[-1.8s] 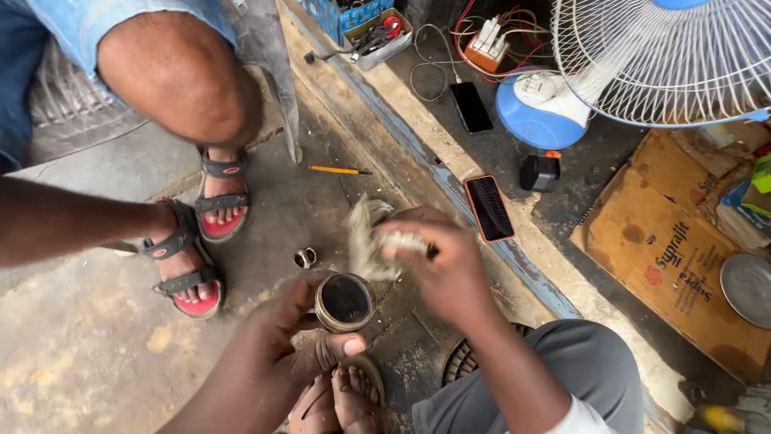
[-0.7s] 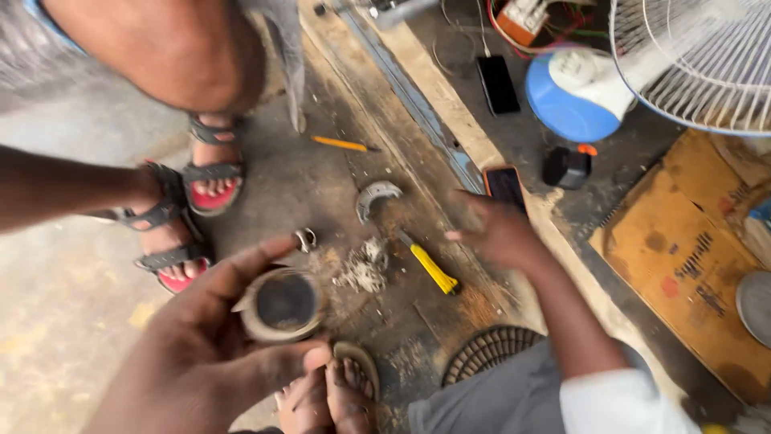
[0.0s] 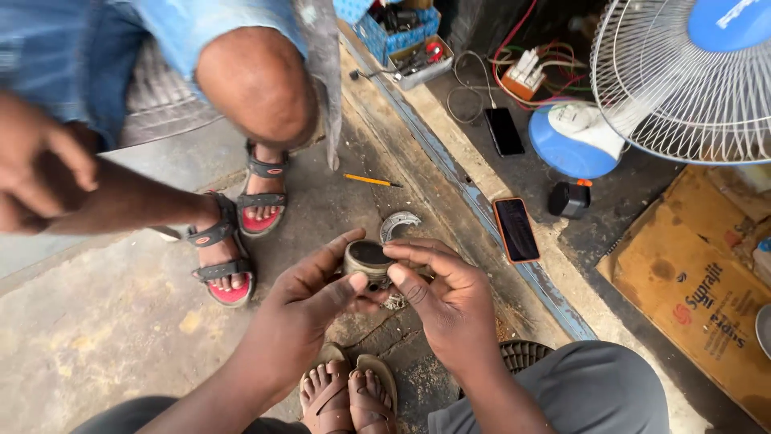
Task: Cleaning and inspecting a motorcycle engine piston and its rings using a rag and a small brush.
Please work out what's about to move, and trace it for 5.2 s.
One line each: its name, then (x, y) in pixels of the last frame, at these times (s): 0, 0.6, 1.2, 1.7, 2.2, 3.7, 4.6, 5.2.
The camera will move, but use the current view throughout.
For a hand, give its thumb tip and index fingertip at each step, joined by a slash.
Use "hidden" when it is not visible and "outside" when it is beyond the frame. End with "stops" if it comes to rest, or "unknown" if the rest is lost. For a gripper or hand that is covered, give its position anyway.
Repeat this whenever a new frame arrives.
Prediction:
metal piston with black crown: (371, 264) (331, 300) (359, 329) (354, 309) (372, 324) (367, 340) (367, 318) (372, 334)
left hand: (357, 277)/(365, 237) (328, 325)/(336, 270) (362, 358)/(371, 302) (360, 338)/(347, 290) (373, 351)/(364, 304) (382, 381)/(374, 303) (379, 343)/(376, 287) (346, 308)/(380, 320)
right hand: (396, 272)/(388, 253) (361, 309)/(353, 290) (374, 314)/(376, 312) (382, 311)/(385, 295) (392, 318)/(412, 311) (394, 347)/(383, 311) (399, 335)/(400, 317) (402, 317)/(401, 302)

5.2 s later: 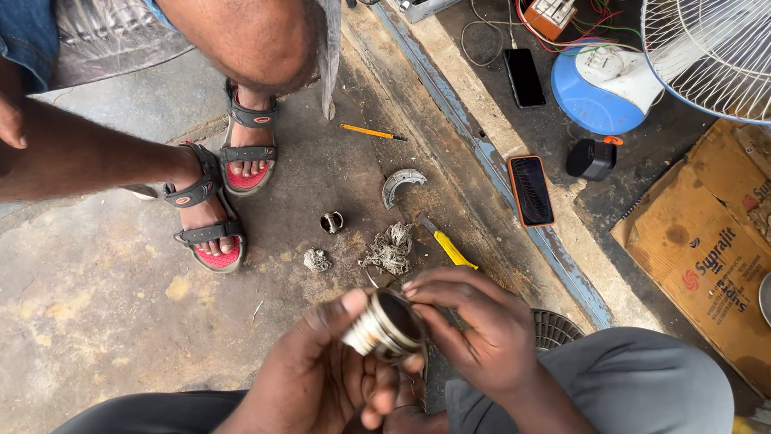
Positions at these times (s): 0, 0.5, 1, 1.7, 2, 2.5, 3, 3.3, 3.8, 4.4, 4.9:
metal piston with black crown: (385, 325) (377, 317) (353, 279) (373, 286) (386, 287) (393, 285) (391, 285) (389, 285) (388, 279) (393, 291) (392, 291)
thin metal piston ring: (401, 293) (404, 216) hidden hidden hidden hidden hidden hidden hidden hidden hidden
left hand: (357, 298)/(393, 308) (356, 279)/(383, 323) (366, 300)/(377, 275) (382, 318)/(378, 270) (374, 308)/(381, 278) (421, 328)/(378, 244) (390, 326)/(369, 237) (410, 326)/(367, 239) (401, 313)/(367, 238) (407, 324)/(391, 255) (397, 322)/(388, 257)
right hand: (418, 305)/(417, 289) (412, 233)/(413, 222) (396, 275)/(394, 271) (406, 294)/(392, 264) (421, 286)/(406, 259) (429, 286)/(417, 245) (407, 308)/(403, 244) (418, 302)/(414, 238) (417, 302)/(413, 243) (427, 293)/(424, 261) (416, 298)/(398, 271)

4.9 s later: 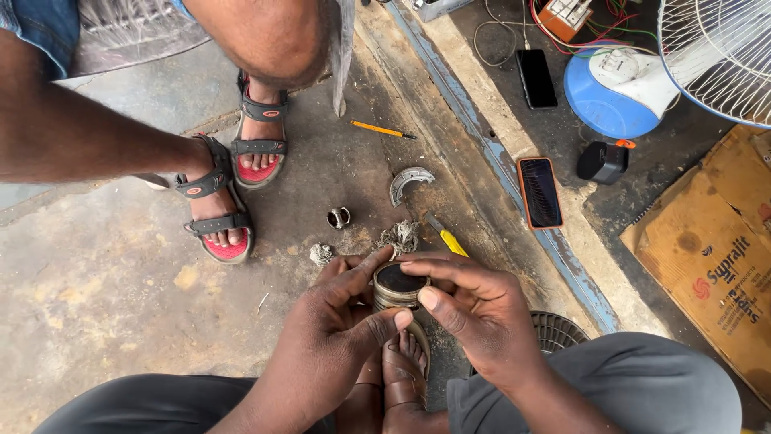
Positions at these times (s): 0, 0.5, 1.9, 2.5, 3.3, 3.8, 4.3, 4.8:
metal piston with black crown: (400, 288) (396, 279) (385, 268) (380, 267) (385, 272) (384, 277) (387, 300) (388, 303)
thin metal piston ring: hidden (396, 277) (385, 268) (380, 266) (386, 270) (390, 282) (395, 293) (399, 305)
left hand: (404, 319)/(396, 254) (392, 318)/(387, 247) (381, 300)/(374, 254) (378, 292)/(371, 256) (382, 302)/(376, 254) (382, 295)/(367, 231) (400, 338)/(386, 244) (377, 321)/(388, 269)
right hand: (424, 296)/(406, 268) (407, 303)/(401, 271) (399, 292)/(397, 258) (388, 282)/(397, 256) (395, 287)/(408, 266) (416, 289)/(411, 266) (418, 280)/(397, 271) (427, 297)/(409, 289)

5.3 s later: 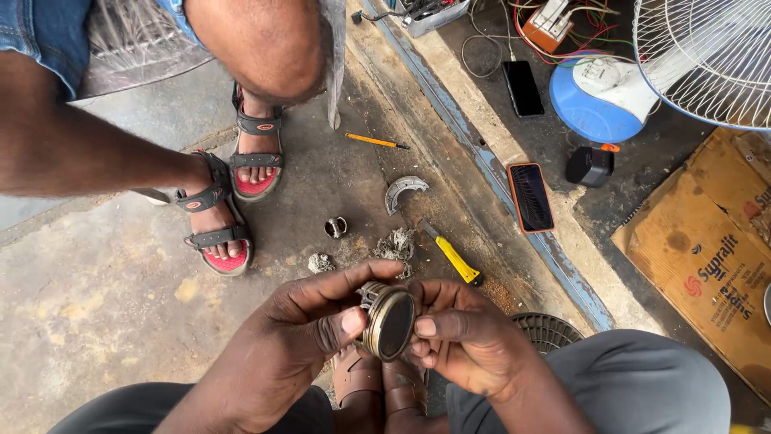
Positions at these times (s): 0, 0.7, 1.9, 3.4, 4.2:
metal piston with black crown: (387, 319) (333, 286) (375, 273) (390, 277) (391, 284)
thin metal piston ring: (394, 323) (385, 296) hidden hidden hidden
left hand: (360, 318)/(392, 277) (310, 271)/(335, 256) (362, 287)/(370, 243) (398, 315)/(385, 241) (404, 301)/(392, 254)
right hand: (428, 323)/(404, 316) (389, 289)/(396, 289) (408, 287)/(401, 255) (422, 290)/(416, 254) (426, 281)/(421, 255)

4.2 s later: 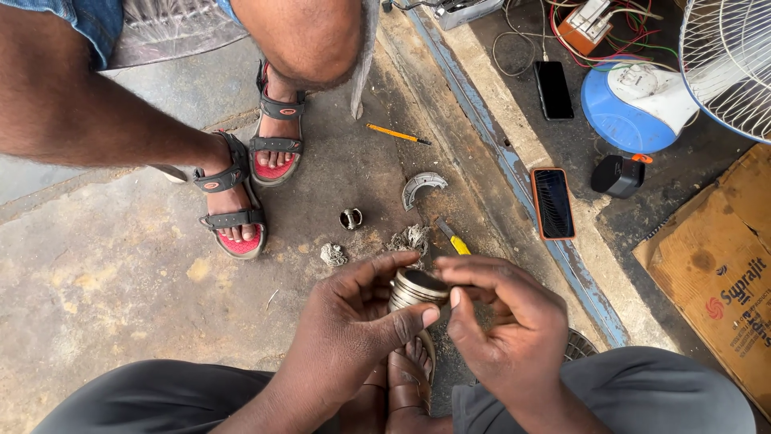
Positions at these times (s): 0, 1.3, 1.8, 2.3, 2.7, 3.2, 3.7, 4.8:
metal piston with black crown: (417, 294) (405, 286) (417, 290) (408, 281) (401, 284) (405, 290) (413, 298) (358, 305)
thin metal piston ring: hidden (412, 275) (424, 281) (412, 271) (406, 279) (408, 280) (416, 288) (420, 303)
left hand: (430, 314)/(418, 261) (411, 299)/(407, 250) (411, 296)/(400, 262) (385, 277)/(396, 259) (410, 310)/(390, 265) (396, 291)/(397, 271) (405, 305)/(400, 280) (332, 265)/(393, 285)
right hand: (454, 294)/(451, 267) (442, 292)/(450, 281) (460, 283)/(464, 282) (438, 295)/(452, 284) (432, 302)/(444, 299) (432, 301)/(443, 288) (452, 281)/(460, 277) (444, 305)/(463, 299)

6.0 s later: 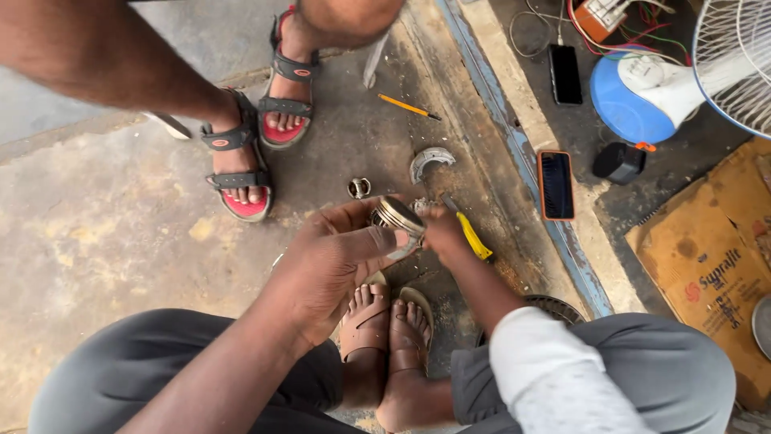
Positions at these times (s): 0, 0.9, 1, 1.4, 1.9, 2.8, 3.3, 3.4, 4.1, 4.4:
metal piston with black crown: (398, 225) (457, 247) (461, 246) (460, 249) (464, 248) (447, 243) (440, 241) (438, 244) (429, 262) (419, 263)
left hand: (401, 234)/(412, 203) (451, 271)/(440, 228) (454, 267)/(442, 228) (474, 280)/(462, 231) (477, 276)/(459, 214) (470, 279)/(445, 204) (447, 255)/(433, 208) (455, 261)/(442, 217) (452, 255)/(463, 274) (438, 255)/(442, 262)
right hand: (419, 221)/(417, 218) (490, 257)/(473, 221) (496, 257)/(476, 221) (495, 263)/(471, 222) (490, 261)/(476, 223) (480, 255)/(463, 231) (487, 251)/(476, 247) (482, 253)/(470, 264) (454, 282)/(465, 244) (439, 285)/(450, 252)

